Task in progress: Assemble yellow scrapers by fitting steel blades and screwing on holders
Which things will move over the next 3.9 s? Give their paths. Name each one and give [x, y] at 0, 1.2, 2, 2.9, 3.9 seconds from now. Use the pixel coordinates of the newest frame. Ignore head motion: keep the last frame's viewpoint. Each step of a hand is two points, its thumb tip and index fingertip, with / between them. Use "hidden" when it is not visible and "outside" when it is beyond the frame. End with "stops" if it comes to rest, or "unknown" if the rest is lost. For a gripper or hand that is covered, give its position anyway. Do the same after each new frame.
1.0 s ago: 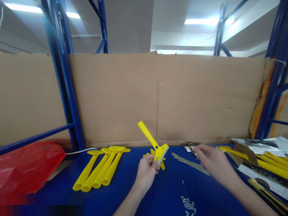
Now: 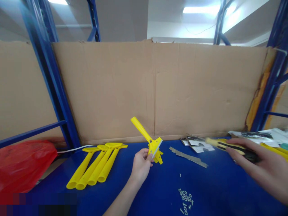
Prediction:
yellow and black screwdriver: hidden [184, 163] [176, 153] [180, 162] [180, 158]
small silver screw: hidden [152, 152] [155, 151] [158, 153] [156, 154]
left hand: [154, 153]/[153, 152] [157, 156]/[156, 155] [148, 155]/[150, 154] [150, 156]/[152, 155] [149, 157]/[152, 155]

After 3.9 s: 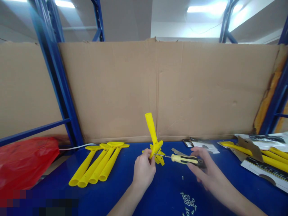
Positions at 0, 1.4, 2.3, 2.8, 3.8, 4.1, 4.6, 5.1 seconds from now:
right hand: [189, 158]/[190, 153] [188, 159]/[189, 152] [189, 162]/[188, 150] [189, 163]/[189, 149] [190, 156]/[189, 147] [189, 163]/[190, 145] [189, 159]/[186, 151] [190, 157]/[188, 149]

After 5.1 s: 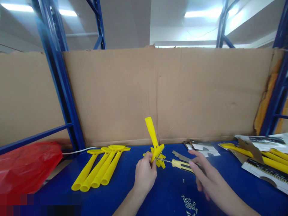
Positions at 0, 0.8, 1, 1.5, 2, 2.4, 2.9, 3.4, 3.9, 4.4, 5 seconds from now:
right hand: [190, 160]/[188, 152] [190, 164]/[191, 148] [191, 167]/[190, 151] [191, 159]/[187, 155] [189, 169]/[186, 157] [191, 161]/[189, 152] [189, 161]/[187, 158] [189, 167]/[191, 161] [190, 162]/[188, 156] [188, 163]/[187, 157] [189, 166]/[186, 157]

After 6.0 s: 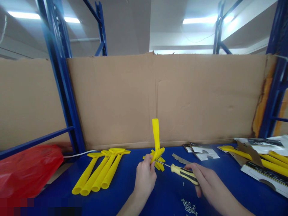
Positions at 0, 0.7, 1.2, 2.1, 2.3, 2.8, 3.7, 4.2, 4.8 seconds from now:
yellow scraper with steel blade: [157, 142] [152, 141] [165, 145] [189, 178] [189, 175] [190, 178] [190, 179] [182, 187] [184, 190]
yellow and black screwdriver: [182, 172] [185, 163] [183, 168] hidden hidden hidden hidden [185, 168] [185, 168]
small silver nut: hidden hidden hidden hidden hidden [188, 206] [165, 160] [167, 162] [163, 161]
left hand: [152, 163]/[155, 160] [152, 159]/[154, 159] [156, 163]/[158, 164] [160, 164]/[165, 163] [166, 170]/[171, 163] [184, 205]/[190, 206] [165, 161]/[167, 166] [166, 162]/[168, 164] [167, 164]/[164, 162]
right hand: [189, 163]/[182, 168] [193, 158]/[191, 160] [189, 167]/[190, 162] [183, 171]/[175, 165] [184, 169]/[178, 162] [185, 172]/[180, 165] [182, 173]/[178, 164] [179, 190]/[174, 174] [179, 195]/[171, 175]

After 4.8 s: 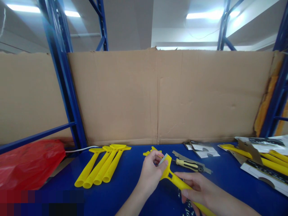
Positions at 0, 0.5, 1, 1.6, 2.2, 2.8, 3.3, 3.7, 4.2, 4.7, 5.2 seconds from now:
yellow scraper with steel blade: [183, 185] [185, 182] [187, 182] [179, 154] [161, 147] [166, 151] [170, 154] [171, 154] [172, 154] [172, 154] [161, 148]
small silver nut: [163, 158] [169, 159] hidden hidden hidden hidden hidden hidden hidden hidden hidden
small silver screw: hidden hidden hidden hidden [183, 191] [180, 171] [178, 173] [179, 173] [179, 174] [179, 173] [171, 163]
left hand: [168, 160]/[164, 158] [164, 162]/[170, 156] [164, 170]/[172, 156] [164, 166]/[170, 159] [165, 163]/[167, 160] [175, 169]/[174, 167] [179, 173]/[180, 172] [181, 175]/[180, 174] [182, 176]/[181, 175] [182, 176]/[181, 174] [174, 164]/[170, 163]
right hand: [179, 190]/[171, 171] [180, 183]/[175, 169] [181, 178]/[175, 167] [188, 161]/[180, 168] [185, 191]/[185, 194] [180, 172]/[179, 177] [180, 171]/[178, 178] [180, 170]/[180, 177] [180, 170]/[180, 179] [182, 169]/[183, 173] [192, 162]/[189, 160]

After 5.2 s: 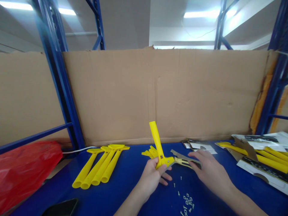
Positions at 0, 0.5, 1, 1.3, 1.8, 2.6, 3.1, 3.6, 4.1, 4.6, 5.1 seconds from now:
yellow scraper with steel blade: [159, 147] [149, 144] [146, 144] [147, 144] [147, 144] [146, 144] [147, 144] [147, 144] [148, 144] stops
yellow and black screwdriver: [184, 163] [183, 161] [184, 154] [183, 155] [183, 155] [183, 156] [183, 155] [182, 156] [182, 160] stops
small silver screw: [169, 161] [159, 155] [159, 152] [159, 154] stops
left hand: [172, 163]/[169, 162] [159, 156]/[159, 156] [155, 157]/[156, 155] [155, 157]/[157, 155] [155, 158]/[157, 156] [156, 157]/[157, 155] [156, 158]/[158, 156] [157, 157]/[158, 156] [158, 157]/[157, 156] [156, 159]/[158, 156] [156, 160]/[157, 157]
right hand: [190, 160]/[187, 158] [189, 161]/[184, 158] [192, 156]/[187, 150] [192, 157]/[186, 151] [191, 157]/[186, 151] [191, 157]/[185, 151] [191, 157]/[186, 150] [191, 158]/[185, 151] [189, 159]/[186, 152] [192, 154]/[190, 150] [191, 155]/[190, 153]

